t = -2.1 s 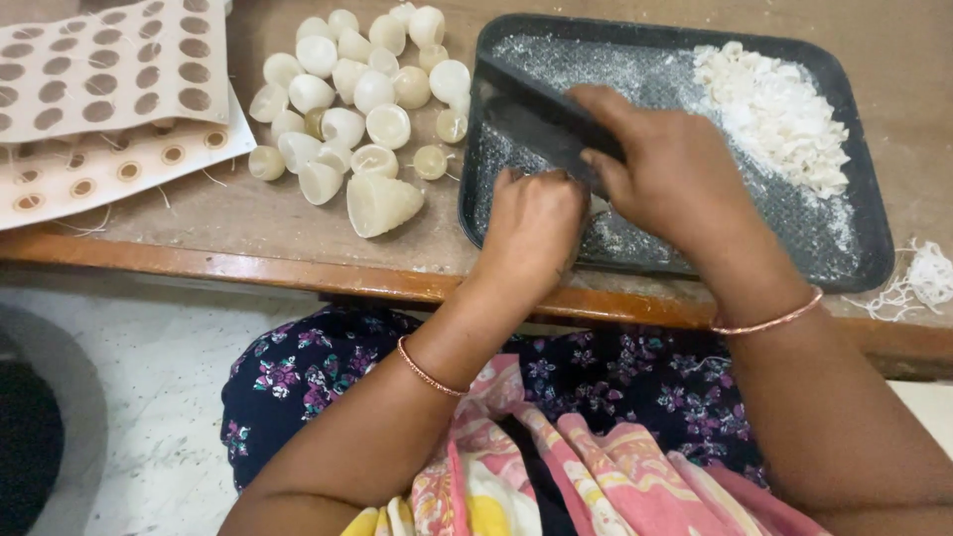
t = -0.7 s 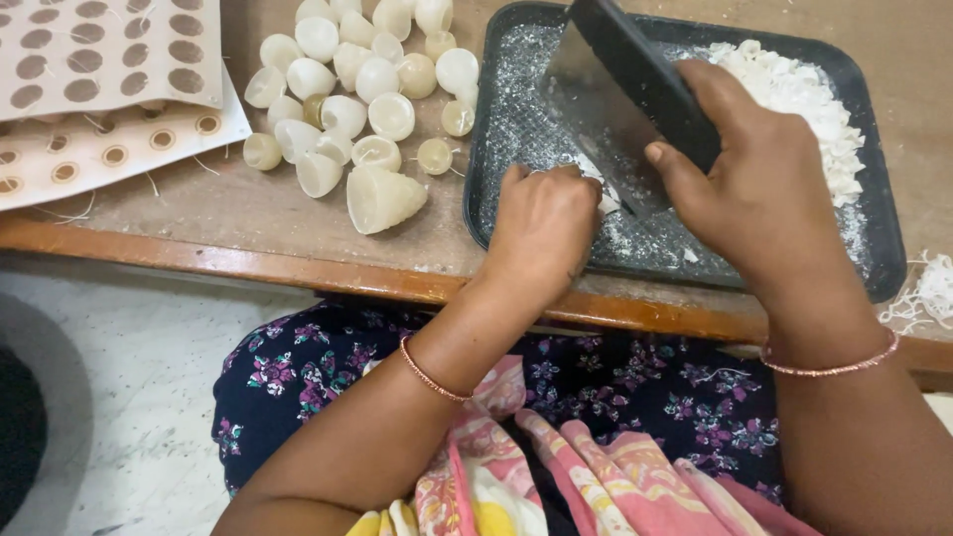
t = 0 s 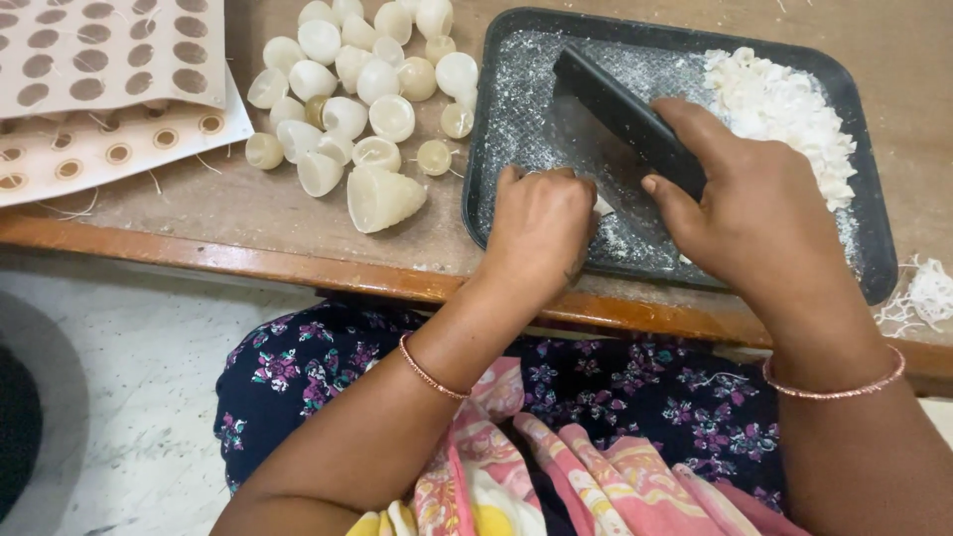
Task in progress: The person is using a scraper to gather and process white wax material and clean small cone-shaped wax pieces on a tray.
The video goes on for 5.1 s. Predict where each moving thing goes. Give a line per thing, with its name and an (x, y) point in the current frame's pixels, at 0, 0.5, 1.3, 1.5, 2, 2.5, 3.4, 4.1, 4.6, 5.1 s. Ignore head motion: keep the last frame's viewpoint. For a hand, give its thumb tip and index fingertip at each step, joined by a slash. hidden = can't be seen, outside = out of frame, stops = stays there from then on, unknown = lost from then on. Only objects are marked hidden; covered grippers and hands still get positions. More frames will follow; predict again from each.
metal scraper with black handle: (619, 137) (595, 146) (606, 133) (611, 162) (588, 124) (632, 147) (544, 107) (693, 122) (717, 128) (726, 126)
small white wax piece: (602, 205) (601, 207) (598, 208) (600, 209) (599, 208) (600, 207) hidden (589, 213) (564, 206) (568, 209)
left hand: (585, 213)/(577, 217) (582, 210)/(576, 219) (580, 210)/(575, 221) (581, 212)/(575, 220) (568, 213)/(575, 219) (579, 209)/(574, 222) (572, 208)/(572, 211) (585, 225)/(583, 203) (572, 215)/(560, 200) (567, 212)/(567, 199)
right hand: (647, 184)/(660, 103) (637, 194)/(638, 123) (638, 181)/(650, 109) (653, 214)/(652, 138) (626, 166)/(632, 102) (660, 202)/(675, 130) (581, 157)/(588, 100) (715, 169)/(732, 117) (724, 169)/(748, 113) (753, 172)/(773, 121)

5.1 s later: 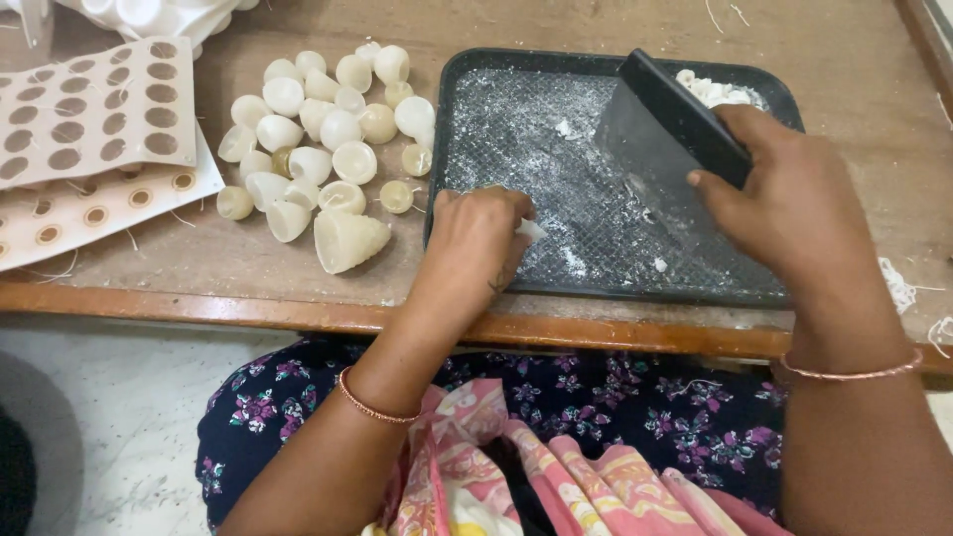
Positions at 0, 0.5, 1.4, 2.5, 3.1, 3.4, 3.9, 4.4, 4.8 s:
metal scraper with black handle: (670, 143) (608, 183) (585, 161) (590, 175) (560, 155) (580, 160) (587, 172) (574, 143) (579, 161)
small white wax piece: (530, 231) (547, 220) (550, 220) hidden hidden hidden hidden hidden hidden
left hand: (529, 234)/(529, 221) (541, 227)/(534, 214) (527, 221)/(528, 234) (520, 227)/(524, 243) (528, 226)/(533, 237) stops
right hand: (699, 185)/(712, 135) (639, 227)/(640, 153) (609, 210)/(615, 132) (623, 224)/(625, 143) (591, 203)/(586, 135) (610, 212)/(610, 121) (624, 225)/(620, 143) (596, 194)/(604, 115) (606, 207)/(607, 121)

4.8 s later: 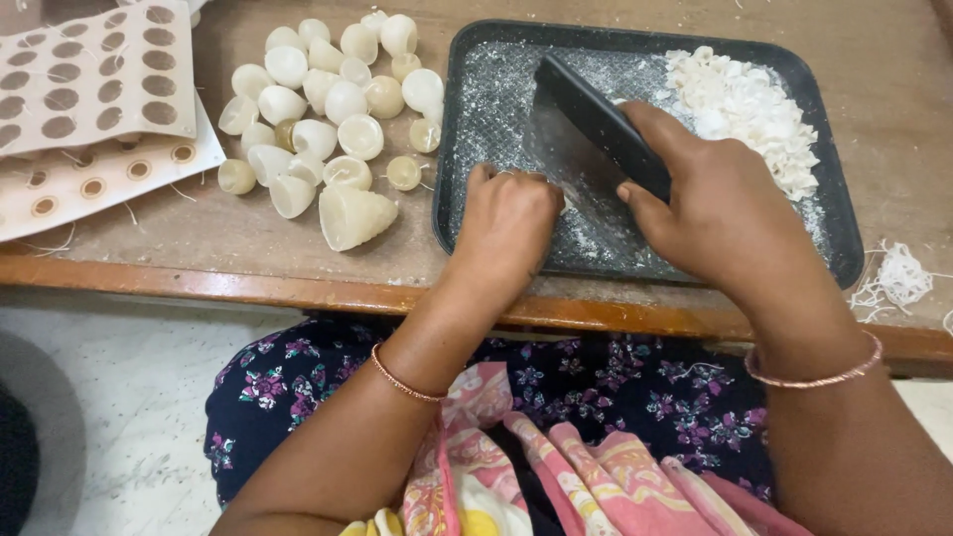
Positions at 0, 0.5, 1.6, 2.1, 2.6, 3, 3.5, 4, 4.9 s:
metal scraper with black handle: (596, 140) (548, 121) (651, 125) (615, 139) (583, 160) (546, 146) (554, 128) (580, 90) (579, 138)
left hand: (530, 206)/(540, 221) (540, 208)/(544, 217) (536, 180)/(548, 172) (542, 206)/(537, 215) (533, 202)/(537, 215) (544, 205)/(545, 214) (541, 206)/(541, 214) (540, 205)/(544, 215) (555, 211)/(545, 214)
right hand: (623, 189)/(627, 98) (583, 171)/(575, 98) (673, 177)/(680, 99) (639, 193)/(650, 106) (614, 210)/(611, 117) (598, 207)/(585, 136) (592, 170)/(582, 90) (601, 145)/(604, 66) (607, 189)/(607, 107)

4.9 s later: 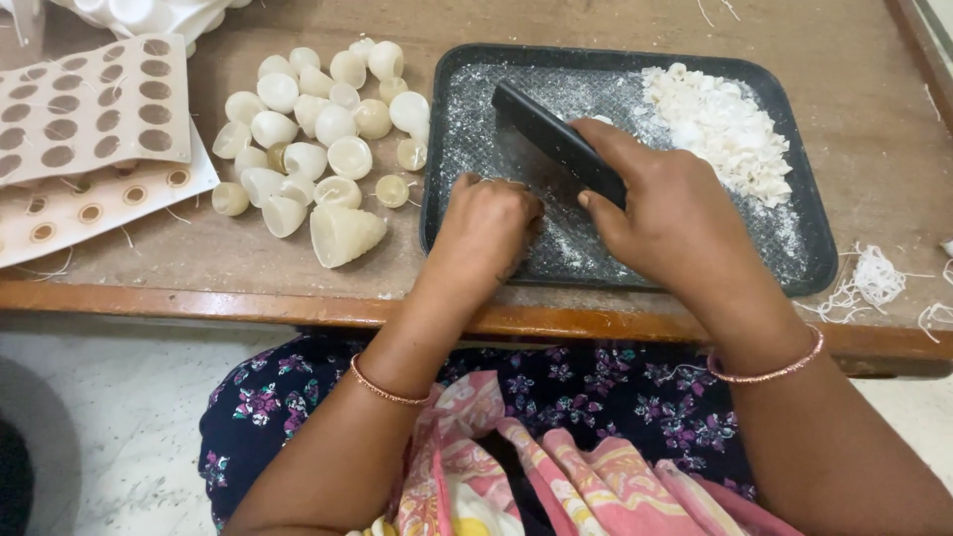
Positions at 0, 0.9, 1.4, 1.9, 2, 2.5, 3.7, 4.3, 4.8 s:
metal scraper with black handle: (554, 152) (539, 153) (501, 134) (547, 135) (536, 146) (514, 148) (592, 137) (557, 162) (559, 130)
left hand: (537, 222)/(528, 225) (533, 219)/(526, 226) (520, 215)/(527, 222) (526, 223)/(527, 231) (521, 218)/(528, 226) (516, 217)/(526, 222) (525, 216)/(524, 218) stops
right hand: (583, 199)/(578, 122) (571, 200)/(563, 122) (550, 181)/(539, 111) (577, 180)/(577, 101) (566, 189)/(560, 107) (559, 192)/(544, 123) (623, 183)/(629, 110) (589, 211)/(583, 140) (578, 183)/(584, 114)

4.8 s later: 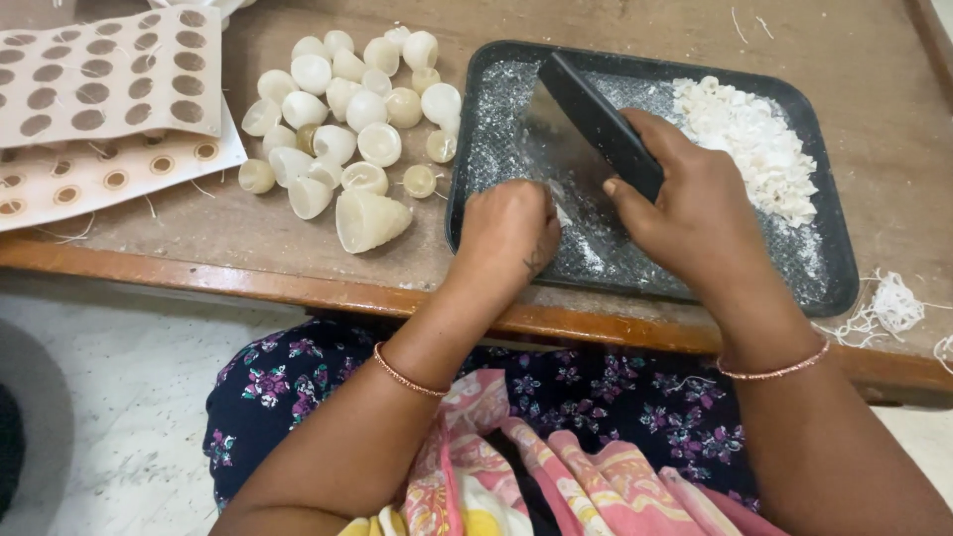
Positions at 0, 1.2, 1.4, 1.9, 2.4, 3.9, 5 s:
metal scraper with black handle: (590, 137) (574, 157) (562, 151) (558, 151) (557, 166) (609, 138) (589, 151)
large cream wax cone: (369, 220) (369, 220) (369, 220) (369, 220) (369, 220) (369, 220) (368, 185)
left hand: (543, 220)/(541, 227) (543, 219)/(537, 225) (545, 219)/(537, 221) (548, 217)/(538, 223) (541, 218)/(531, 222) (505, 164)/(492, 159) (374, 213)/(362, 168)
right hand: (604, 191)/(616, 123) (603, 207)/(604, 137) (598, 202)/(594, 134) (589, 199)/(592, 128) (591, 214)/(586, 147) (645, 167)/(659, 112) (611, 174)/(622, 121)

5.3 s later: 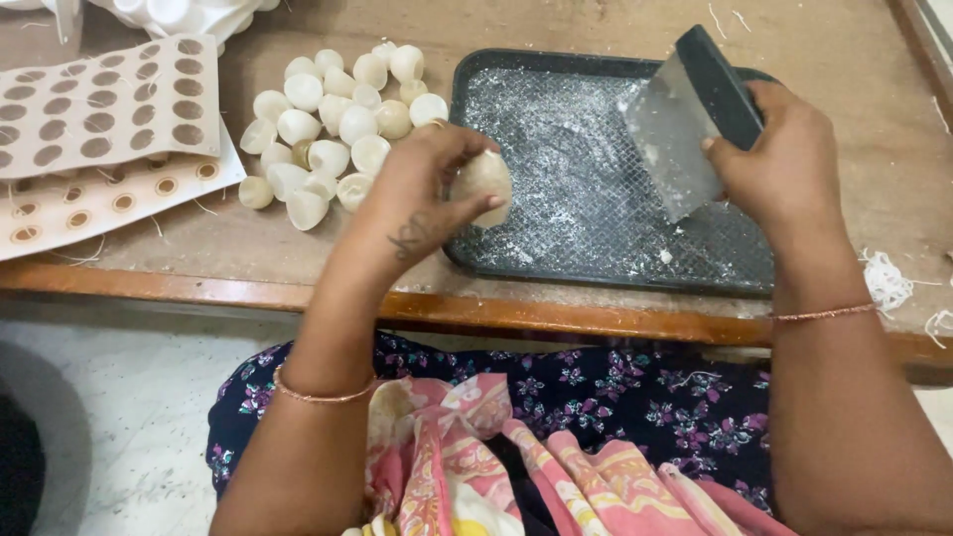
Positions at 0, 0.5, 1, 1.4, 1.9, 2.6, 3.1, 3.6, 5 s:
metal scraper with black handle: (688, 122) (656, 115) (596, 138) (533, 131) (572, 121) (573, 133) (585, 119) (585, 123) (602, 118)
large cream wax cone: (482, 188) (544, 204) (557, 221) (554, 224) stops
left hand: (502, 201)/(493, 151) (538, 221)/(554, 166) (559, 229)/(551, 189) (554, 232)/(547, 195) (558, 233)/(550, 191) (562, 236)/(546, 196) (566, 235)/(543, 200) (565, 237)/(542, 201) (556, 237)/(543, 201)
right hand: (715, 147)/(737, 97) (677, 160)/(697, 102) (621, 191)/(631, 125) (564, 169)/(554, 121) (600, 164)/(614, 113) (601, 182)/(615, 119) (603, 158)/(621, 107) (608, 162)/(620, 108) (625, 163)/(640, 103)

